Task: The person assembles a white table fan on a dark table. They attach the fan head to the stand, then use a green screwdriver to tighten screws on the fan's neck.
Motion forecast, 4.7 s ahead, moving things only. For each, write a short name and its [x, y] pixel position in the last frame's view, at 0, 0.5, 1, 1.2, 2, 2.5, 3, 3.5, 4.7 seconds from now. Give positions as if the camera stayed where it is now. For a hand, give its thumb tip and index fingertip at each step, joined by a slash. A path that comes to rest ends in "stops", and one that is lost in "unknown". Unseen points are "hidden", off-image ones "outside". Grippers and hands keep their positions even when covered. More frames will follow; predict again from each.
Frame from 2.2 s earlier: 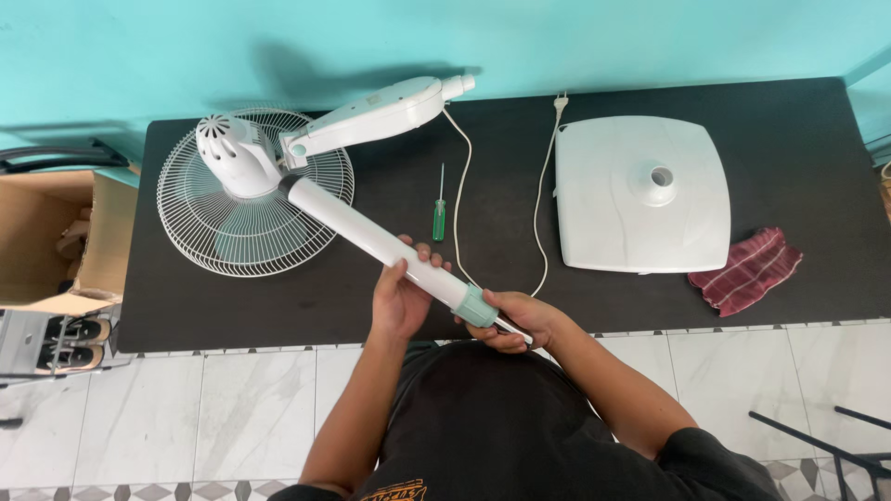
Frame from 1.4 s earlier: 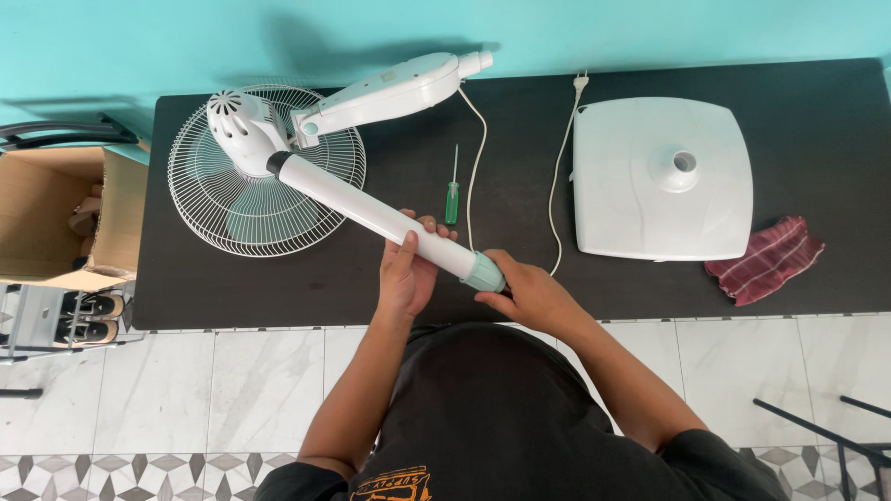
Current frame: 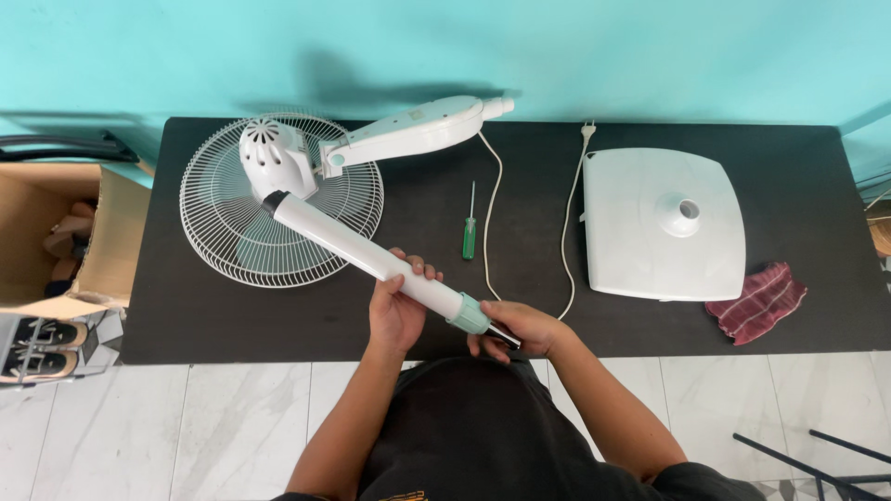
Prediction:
mint green locking collar: [471, 315] [471, 313] [477, 305] [474, 307] [475, 305] [475, 307] [477, 306] [477, 308] [489, 297]
left hand: [401, 280]/[400, 258] [404, 275]/[403, 252] [412, 285]/[404, 250] [412, 286]/[401, 250] [411, 284]/[400, 249] [414, 289]/[403, 252] [413, 289]/[404, 251] [415, 290]/[404, 254] [423, 289]/[409, 256]
right hand: [483, 299]/[462, 326] [467, 335]/[472, 314] [479, 326]/[483, 296] [496, 289]/[479, 326] [472, 331]/[493, 292] [485, 303]/[488, 322] [478, 330]/[496, 298] [481, 318]/[489, 309] [488, 324]/[508, 276]

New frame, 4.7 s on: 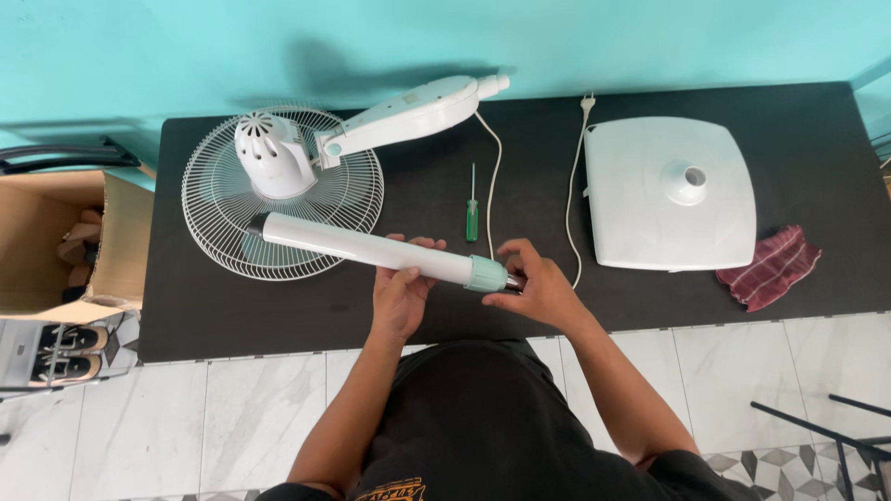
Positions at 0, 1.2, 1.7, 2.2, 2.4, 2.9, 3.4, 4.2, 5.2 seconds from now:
right hand: [485, 302]/[504, 252] [506, 264]/[495, 282] [493, 296]/[510, 258] [508, 268]/[503, 282] [499, 292]/[505, 269] [507, 269]/[493, 272] [492, 311]/[507, 277] [491, 310]/[502, 273] [498, 289]/[497, 257]

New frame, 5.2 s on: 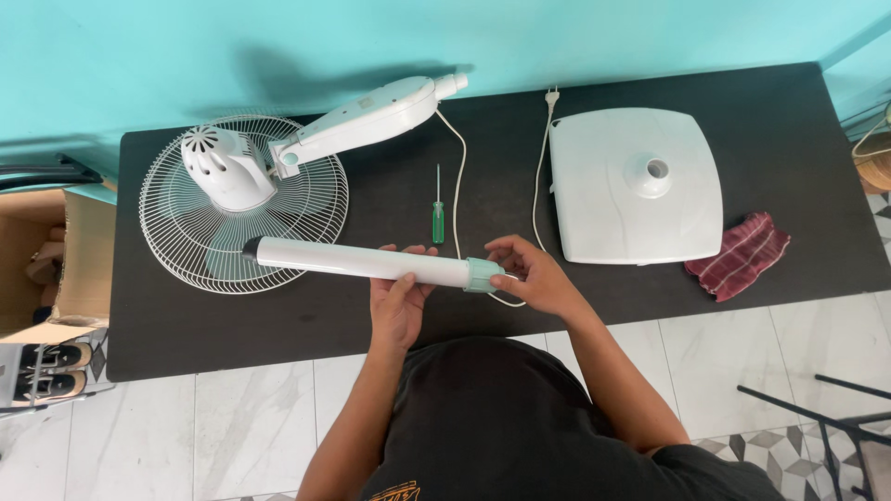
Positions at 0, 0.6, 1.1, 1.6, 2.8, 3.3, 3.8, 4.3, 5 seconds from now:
white fan stand pole: [376, 264] [380, 262] [381, 265] [385, 266] [387, 264] [354, 270] stops
mint green locking collar: [483, 276] [482, 276] [487, 278] [488, 277] [504, 275] [526, 255] [491, 258] [491, 260] [482, 255]
left hand: [412, 274]/[394, 247] [410, 274]/[392, 245] [413, 275]/[395, 246] [413, 276]/[396, 247] [408, 272]/[389, 245] [371, 274]/[353, 251] [363, 276]/[344, 258] [368, 278]/[349, 260] [374, 275]/[354, 257]
right hand: [490, 281]/[488, 249] [490, 272]/[481, 267] [492, 289]/[488, 254] [494, 292]/[490, 265] [504, 296]/[512, 264] [533, 272]/[531, 246] [495, 271]/[490, 248] [490, 276]/[488, 245] [508, 261]/[518, 280]

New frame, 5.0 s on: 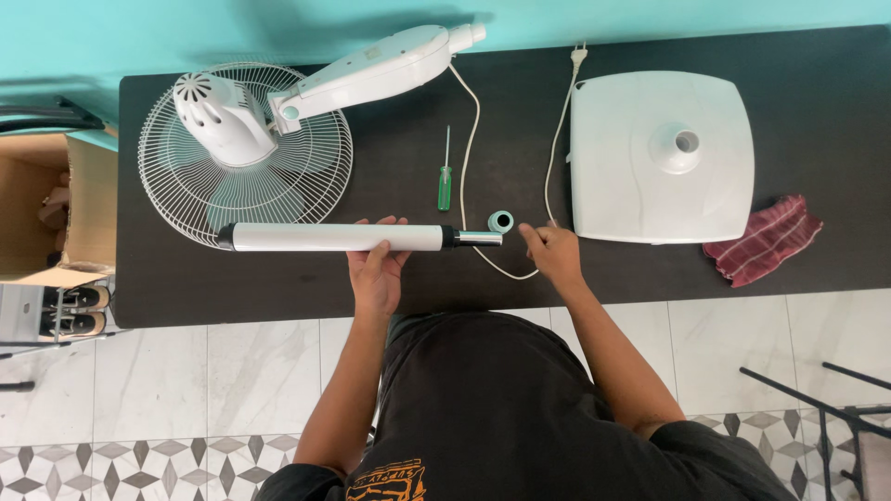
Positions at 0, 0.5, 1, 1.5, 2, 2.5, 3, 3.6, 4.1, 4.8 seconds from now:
white fan stand pole: [361, 238] [373, 240] [427, 175] [472, 183] [479, 193] [498, 191] [506, 188] [530, 179] [533, 161] [530, 158]
mint green locking collar: [501, 221] [501, 221] [501, 221] [501, 221] [504, 235] [514, 224] [525, 215] [551, 216] stops
left hand: [385, 242]/[365, 220] [396, 243]/[377, 224] [455, 226]/[434, 178] [478, 238]/[462, 188] [482, 239]/[465, 196] [482, 222]/[487, 192] [499, 227]/[488, 200] [510, 233]/[503, 205] [436, 254]/[433, 241] [431, 252]/[428, 240]
right hand: [527, 233]/[535, 254] [519, 246]/[537, 200] [462, 275]/[460, 270] [470, 262]/[487, 250] [502, 248]/[510, 220] [510, 232]/[518, 211] [522, 229]/[550, 208] [513, 251]/[528, 248] [529, 235]/[539, 233] [531, 232]/[547, 225]

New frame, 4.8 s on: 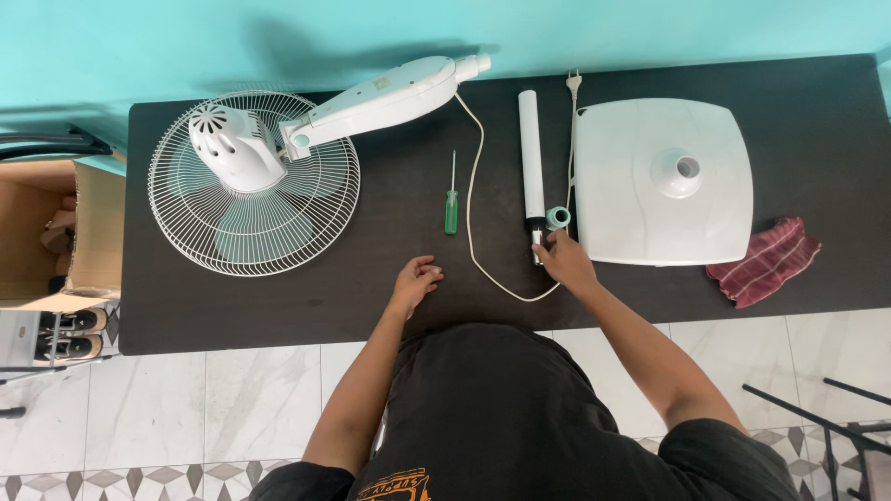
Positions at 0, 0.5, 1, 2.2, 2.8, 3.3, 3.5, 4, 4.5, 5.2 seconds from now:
white fan head with grille and neck: [280, 152] [280, 152] [280, 152] [280, 152] [273, 172] [275, 178] [276, 189] [282, 201] stops
green screwdriver: [451, 202] [451, 202] [451, 202] [451, 202] [454, 216] [473, 235] [478, 244] [486, 249] stops
white square fan base: [663, 182] [663, 182] [663, 182] [680, 169] [673, 177] stops
white power cord with plug: [529, 299] [523, 299] [547, 297] [540, 319] [540, 319] [540, 319] [540, 319] [544, 328] [549, 305] [515, 272]
left hand: [437, 268]/[433, 256] [398, 258]/[394, 246] [401, 242]/[398, 228] [425, 254]/[423, 242] [362, 164]/[326, 93] [348, 181]/[334, 143] [346, 191]/[337, 159] [348, 211]/[347, 180] [349, 213]/[350, 183] [346, 213]/[347, 188]
right hand: [535, 247]/[551, 240] [475, 256]/[483, 246] [482, 252]/[490, 240] [642, 222]/[664, 241] [445, 258]/[450, 227] [469, 266]/[471, 251] [471, 274]/[473, 257] [571, 283]/[595, 269] [649, 232]/[646, 224] [544, 143]/[544, 131]

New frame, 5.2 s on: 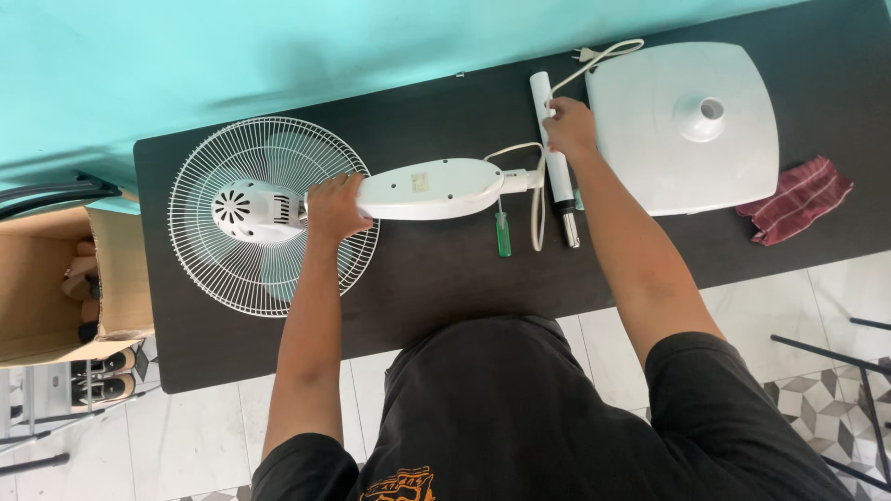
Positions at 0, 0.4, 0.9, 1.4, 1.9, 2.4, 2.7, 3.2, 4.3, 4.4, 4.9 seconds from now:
white fan head with grille and neck: [299, 209] [299, 209] [297, 216] [307, 225] [336, 245] [364, 215] [379, 207] [434, 183] [537, 176] [532, 178] [524, 177]
white power cord with plug: [539, 245] [537, 269] [493, 257] [496, 251] [508, 150] [451, 112] [434, 178] hidden [366, 254] stops
left hand: [362, 212]/[360, 186] [363, 206]/[358, 177] [373, 221]/[358, 184] [392, 202]/[369, 204] [403, 187]/[382, 194] [326, 124]/[354, 132] [221, 163]/[291, 126] [276, 209]/[306, 157] [432, 183]/[476, 169] [431, 183]/[476, 169] [426, 195]/[469, 175]
right hand: [550, 117]/[549, 105] [561, 151]/[545, 159] [516, 141]/[505, 147] [521, 144]/[511, 146] [573, 36]/[530, 41] [505, 165]/[486, 164] [562, 169]/[535, 174] [645, 63]/[627, 81] [638, 32]/[643, 47] [632, 32]/[644, 45] [605, 34]/[621, 57]

